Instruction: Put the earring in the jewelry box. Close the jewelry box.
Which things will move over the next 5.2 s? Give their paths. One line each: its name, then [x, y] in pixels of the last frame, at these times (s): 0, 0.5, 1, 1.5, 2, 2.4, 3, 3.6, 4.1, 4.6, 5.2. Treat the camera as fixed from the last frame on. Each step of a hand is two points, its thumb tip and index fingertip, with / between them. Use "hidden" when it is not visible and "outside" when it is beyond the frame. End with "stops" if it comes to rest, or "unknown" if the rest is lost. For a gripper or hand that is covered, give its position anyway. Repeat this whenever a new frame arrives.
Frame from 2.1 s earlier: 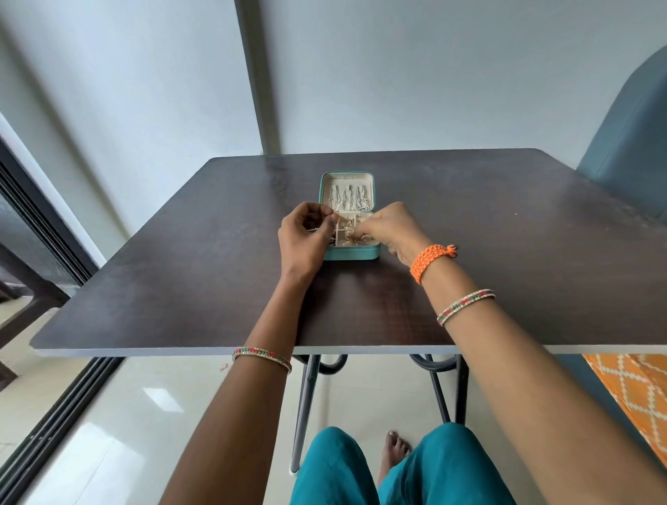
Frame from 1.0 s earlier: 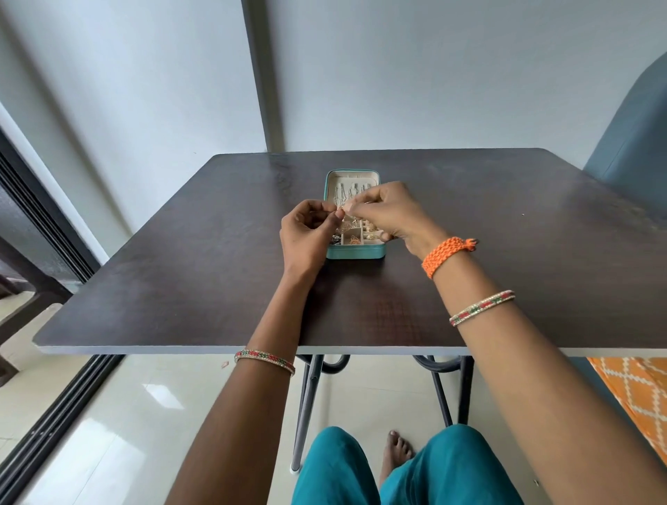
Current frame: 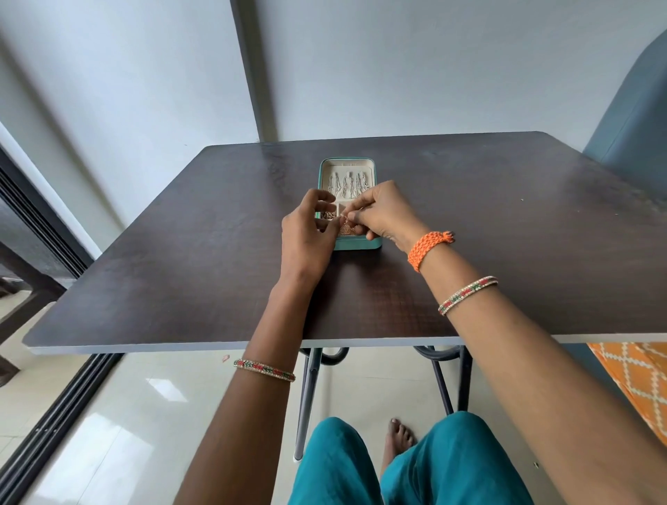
left hand: [342, 218]/[334, 204] [339, 212]/[338, 204] [338, 222]/[338, 222] [330, 223]/[334, 222] [291, 192]/[302, 190] [323, 182]/[329, 192] [318, 205]/[320, 194] [317, 207]/[325, 205] [312, 217]/[333, 201] [313, 220]/[327, 200] [312, 220]/[331, 208]
right hand: [352, 216]/[348, 218] [347, 219]/[344, 214] [350, 219]/[339, 218] [368, 219]/[341, 216] [387, 195]/[385, 198] [368, 180]/[367, 188] [376, 189]/[376, 169] [379, 197]/[378, 174] [389, 200]/[380, 198] [358, 224]/[358, 211] [330, 253]/[344, 206]

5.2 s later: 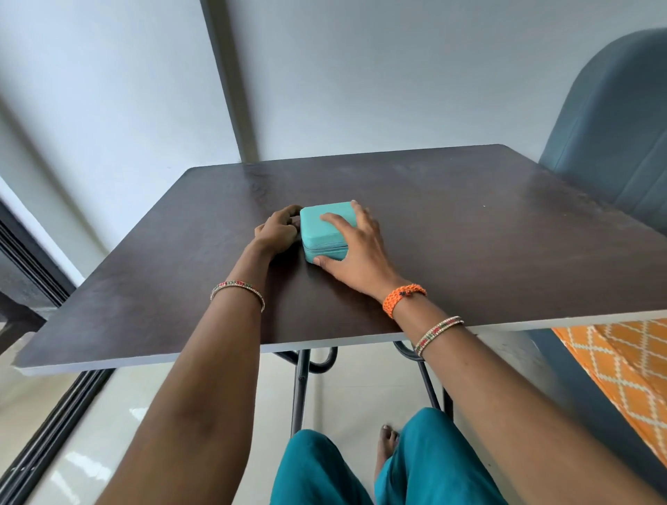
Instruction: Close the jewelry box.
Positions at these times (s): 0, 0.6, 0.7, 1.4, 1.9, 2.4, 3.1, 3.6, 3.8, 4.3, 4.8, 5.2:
turquoise jewelry box: [329, 230] [332, 228] [332, 227] [333, 228] [340, 228] [343, 232] [347, 231] [347, 232] [348, 232] [349, 231] stops
left hand: [296, 232]/[313, 220] [293, 228]/[301, 232] [293, 227]/[301, 229] [294, 228]/[296, 229] [306, 250]/[307, 251] [316, 250]/[312, 255] [314, 256]/[327, 254] [326, 226]/[317, 221] [325, 225]/[317, 219] stops
right hand: [314, 261]/[325, 217] [317, 261]/[333, 217] [317, 261]/[333, 218] [315, 260]/[337, 220] [318, 253]/[347, 218] [338, 249]/[350, 236] [327, 244]/[328, 258] [359, 254]/[364, 265] [390, 247]/[390, 259] [382, 215]/[387, 214] [370, 209]/[370, 203] [364, 210]/[352, 203]

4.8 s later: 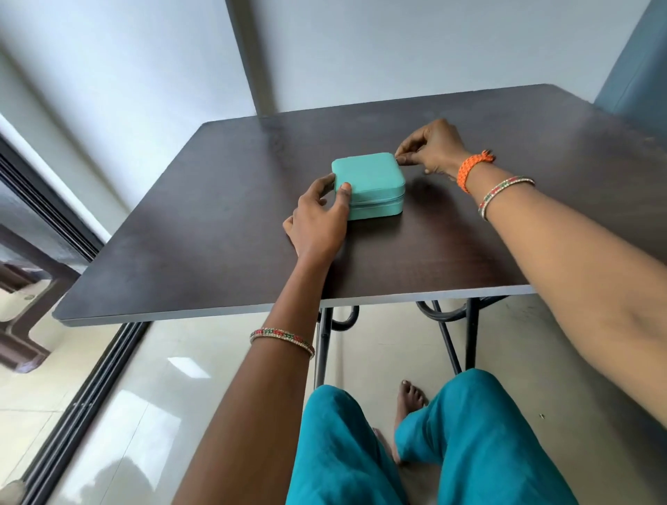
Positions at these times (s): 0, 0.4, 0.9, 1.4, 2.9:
turquoise jewelry box: [369, 184] [367, 184] [368, 184] [368, 184] [288, 104]
left hand: [342, 182]/[334, 173] [342, 180]/[333, 174] [331, 187]/[319, 178] [340, 172]/[346, 176] [273, 115]/[270, 124]
right hand: [395, 162]/[395, 155] [388, 163]/[375, 156] [420, 174]/[416, 169] [399, 159]/[408, 182] [307, 104]/[303, 98]

